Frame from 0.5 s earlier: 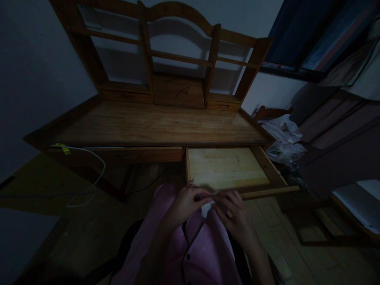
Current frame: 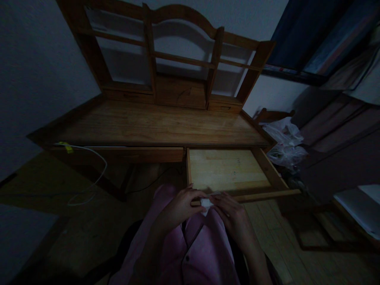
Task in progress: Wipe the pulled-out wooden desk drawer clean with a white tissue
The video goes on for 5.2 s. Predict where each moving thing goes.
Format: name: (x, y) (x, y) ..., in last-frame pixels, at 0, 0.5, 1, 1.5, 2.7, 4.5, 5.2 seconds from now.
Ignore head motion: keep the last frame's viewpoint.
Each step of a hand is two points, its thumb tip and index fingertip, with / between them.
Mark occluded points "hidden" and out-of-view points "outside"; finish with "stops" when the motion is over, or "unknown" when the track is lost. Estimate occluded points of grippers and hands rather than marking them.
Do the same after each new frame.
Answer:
white tissue: (207, 204) (206, 203) (208, 203) (215, 201) (229, 202) hidden (240, 207)
left hand: (207, 210)/(212, 201) (196, 184)/(199, 184) (189, 179)/(193, 179) (190, 179)/(194, 180) (192, 180)/(195, 181) (169, 173)/(171, 172) (177, 175)/(179, 174)
right hand: (216, 208)/(208, 200) (218, 208)/(213, 198) (221, 207)/(216, 203) (227, 204)/(224, 201) (234, 199)/(228, 196) unknown

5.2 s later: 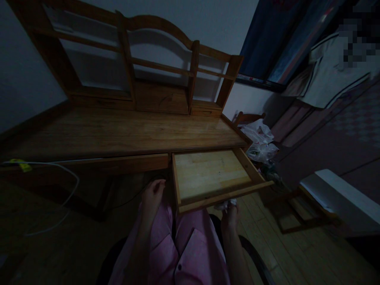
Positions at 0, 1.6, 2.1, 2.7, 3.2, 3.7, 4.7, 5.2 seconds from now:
white tissue: (226, 205) hidden (249, 196) (232, 197) (223, 202) (217, 206) (234, 202) (240, 201)
left hand: (163, 183)/(165, 181) (176, 184)/(170, 178) (176, 184)/(174, 182) stops

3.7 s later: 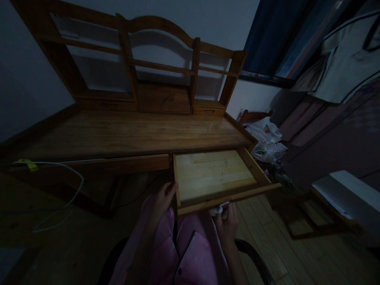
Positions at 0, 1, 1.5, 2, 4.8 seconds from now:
white tissue: (218, 209) (237, 205) (244, 203) hidden hidden
right hand: (221, 209)/(221, 211) (236, 207)/(238, 205) (243, 203)/(246, 202) unknown

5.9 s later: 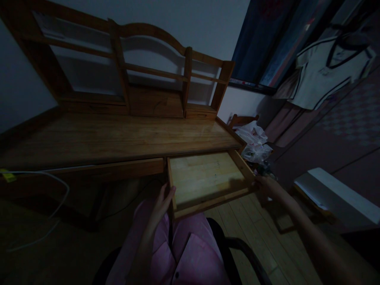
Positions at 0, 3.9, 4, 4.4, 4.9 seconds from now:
white tissue: (256, 175) hidden (251, 170) (245, 154) (242, 156)

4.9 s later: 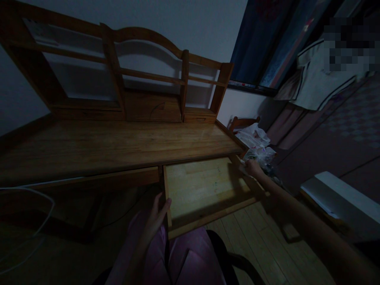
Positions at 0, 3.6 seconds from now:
white tissue: (243, 162) (180, 218)
right hand: (248, 167)/(247, 167) (180, 217)/(179, 219)

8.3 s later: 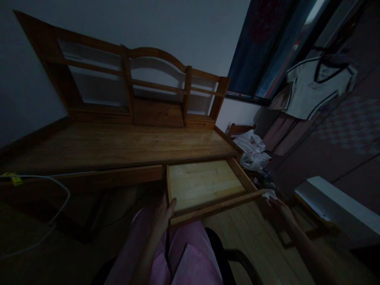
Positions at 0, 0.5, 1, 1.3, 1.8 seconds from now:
white tissue: hidden (263, 197) (275, 185) (262, 191) (251, 197)

